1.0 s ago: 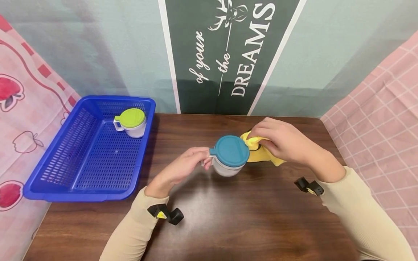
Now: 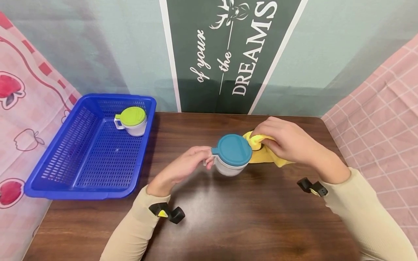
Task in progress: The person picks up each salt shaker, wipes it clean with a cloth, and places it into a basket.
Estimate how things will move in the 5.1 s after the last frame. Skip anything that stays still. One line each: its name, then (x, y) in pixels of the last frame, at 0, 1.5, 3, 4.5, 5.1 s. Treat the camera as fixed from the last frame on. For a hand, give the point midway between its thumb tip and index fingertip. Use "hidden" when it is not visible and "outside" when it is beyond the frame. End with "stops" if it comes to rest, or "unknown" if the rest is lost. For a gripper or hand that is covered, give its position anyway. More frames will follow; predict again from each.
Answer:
yellow cloth: (265, 149) (222, 138) (250, 140) (261, 147) (245, 137)
right hand: (263, 142) (230, 141) (250, 134) (262, 139) (247, 135)

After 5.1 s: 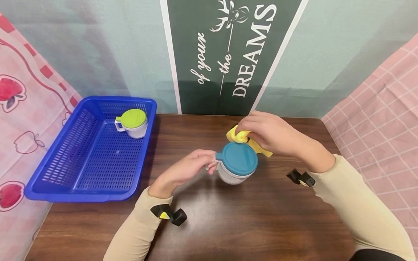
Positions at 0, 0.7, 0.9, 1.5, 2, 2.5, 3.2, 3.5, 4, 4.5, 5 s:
white shaker with teal lid: (237, 163) (237, 165) (237, 166) (237, 167) (237, 165) (235, 162) (228, 158) (227, 156) (219, 152) (218, 152) (216, 150)
yellow cloth: (246, 138) (220, 138) (219, 140) (219, 143) (225, 140) (240, 137) (256, 148) (258, 149) (260, 153) (264, 153) (273, 153)
left hand: (216, 166) (217, 166) (217, 166) (217, 166) (217, 165) (213, 163) (207, 161) (206, 158) (197, 156) stops
right hand: (247, 136) (231, 144) (229, 145) (229, 146) (237, 142) (246, 136) (256, 139) (259, 139) (264, 143) (271, 142) (281, 140)

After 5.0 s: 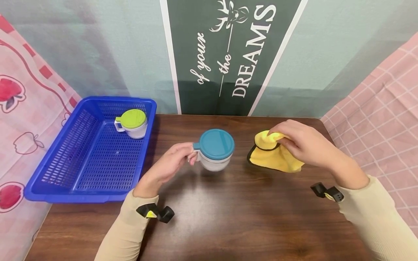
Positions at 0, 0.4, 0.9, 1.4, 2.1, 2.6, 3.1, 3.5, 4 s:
white shaker with teal lid: (216, 150) (214, 150) (213, 150) (211, 149) (206, 148) (186, 147) (164, 144) (136, 134) (115, 128)
yellow cloth: (273, 153) (289, 155) (291, 167) (290, 174) (286, 174) stops
left hand: (195, 155) (193, 155) (192, 155) (190, 155) (184, 155) (162, 158) (137, 156) (106, 145) (81, 133)
right hand: (281, 140) (298, 139) (299, 148) (295, 160) (288, 167) stops

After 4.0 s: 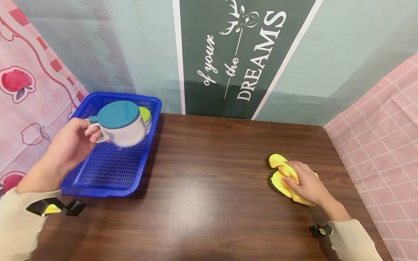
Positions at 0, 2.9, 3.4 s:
white shaker with teal lid: (121, 124) (133, 142) hidden
left hand: (88, 127) (111, 138) unknown

